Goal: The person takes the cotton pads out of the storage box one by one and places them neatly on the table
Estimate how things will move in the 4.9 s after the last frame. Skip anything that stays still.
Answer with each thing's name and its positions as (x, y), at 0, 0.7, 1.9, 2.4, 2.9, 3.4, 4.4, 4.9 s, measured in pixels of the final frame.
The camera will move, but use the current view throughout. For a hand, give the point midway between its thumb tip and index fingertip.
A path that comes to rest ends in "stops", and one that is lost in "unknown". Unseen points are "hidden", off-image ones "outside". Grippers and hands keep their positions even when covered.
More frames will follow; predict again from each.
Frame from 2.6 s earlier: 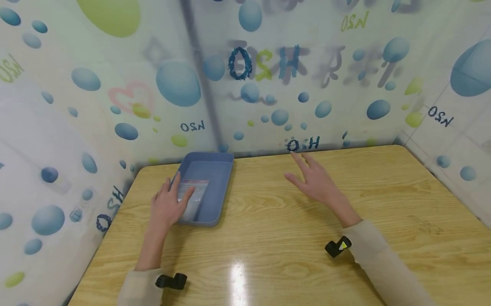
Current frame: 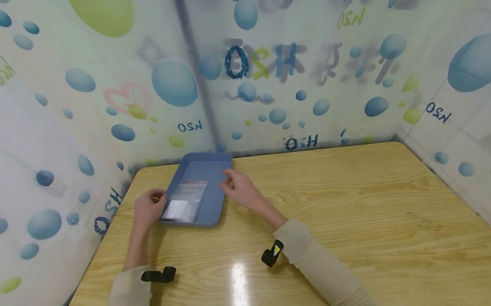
cotton pad in clear zip bag: (186, 201) (186, 201) (191, 202) (192, 200) (192, 198) (191, 201) (203, 194) (213, 187)
right hand: (216, 179) (204, 190) (201, 191) (198, 191) (197, 189) (195, 188) (205, 177) (214, 170)

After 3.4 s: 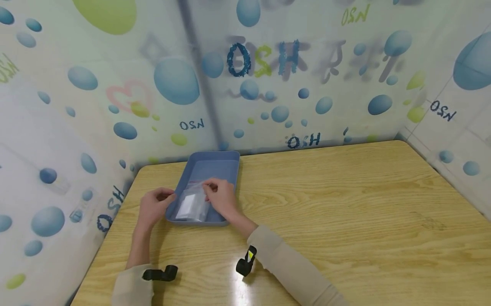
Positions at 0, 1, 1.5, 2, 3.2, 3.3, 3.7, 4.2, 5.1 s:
cotton pad in clear zip bag: (193, 199) (205, 192) (215, 186) (224, 180) (250, 167) (252, 168) (256, 171) (261, 174) (262, 176)
right hand: (197, 186) (207, 175) (216, 169) (226, 164) (254, 152) (255, 153) (259, 155) (263, 158) (270, 167)

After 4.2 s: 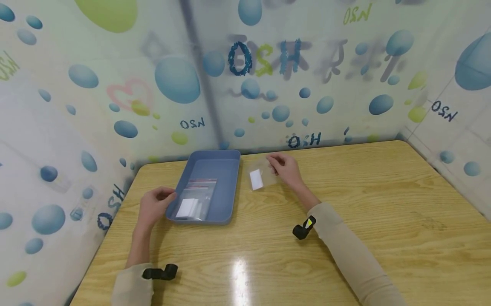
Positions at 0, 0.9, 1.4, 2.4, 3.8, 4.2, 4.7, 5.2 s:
right hand: (264, 157) (270, 166) (270, 166) (273, 167) (256, 162) (243, 167) (229, 174) (217, 180)

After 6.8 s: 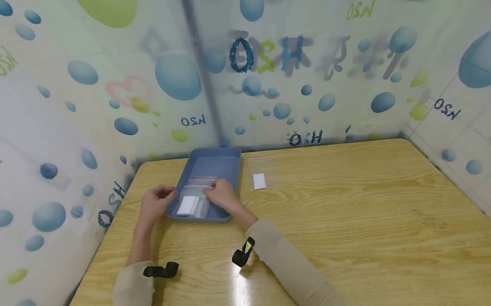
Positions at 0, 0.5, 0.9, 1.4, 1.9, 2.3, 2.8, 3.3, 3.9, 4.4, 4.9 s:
cotton pad in clear zip bag: (196, 197) (196, 197) (195, 198) (194, 196) (196, 195) (202, 191) (212, 184) (222, 178) (238, 170) (253, 166) (264, 162)
right hand: (202, 189) (200, 188) (196, 188) (196, 187) (198, 183) (205, 179) (215, 174) (226, 168) (242, 159) (258, 155) (270, 151)

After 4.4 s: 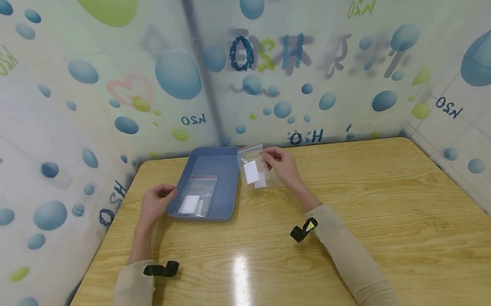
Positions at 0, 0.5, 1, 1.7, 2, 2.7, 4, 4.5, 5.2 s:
cotton pad in clear zip bag: (253, 165) (265, 161) (275, 159) (288, 161) (293, 165) (292, 167) stops
right hand: (258, 154) (270, 150) (282, 148) (294, 150) (298, 153) (298, 159) (300, 161) (295, 155) (280, 154)

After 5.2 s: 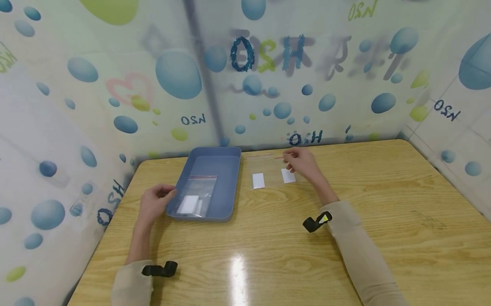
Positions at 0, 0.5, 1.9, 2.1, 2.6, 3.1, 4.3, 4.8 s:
right hand: (279, 154) (268, 155) (226, 171) (221, 174) (214, 179) (211, 181) (202, 189) (203, 188)

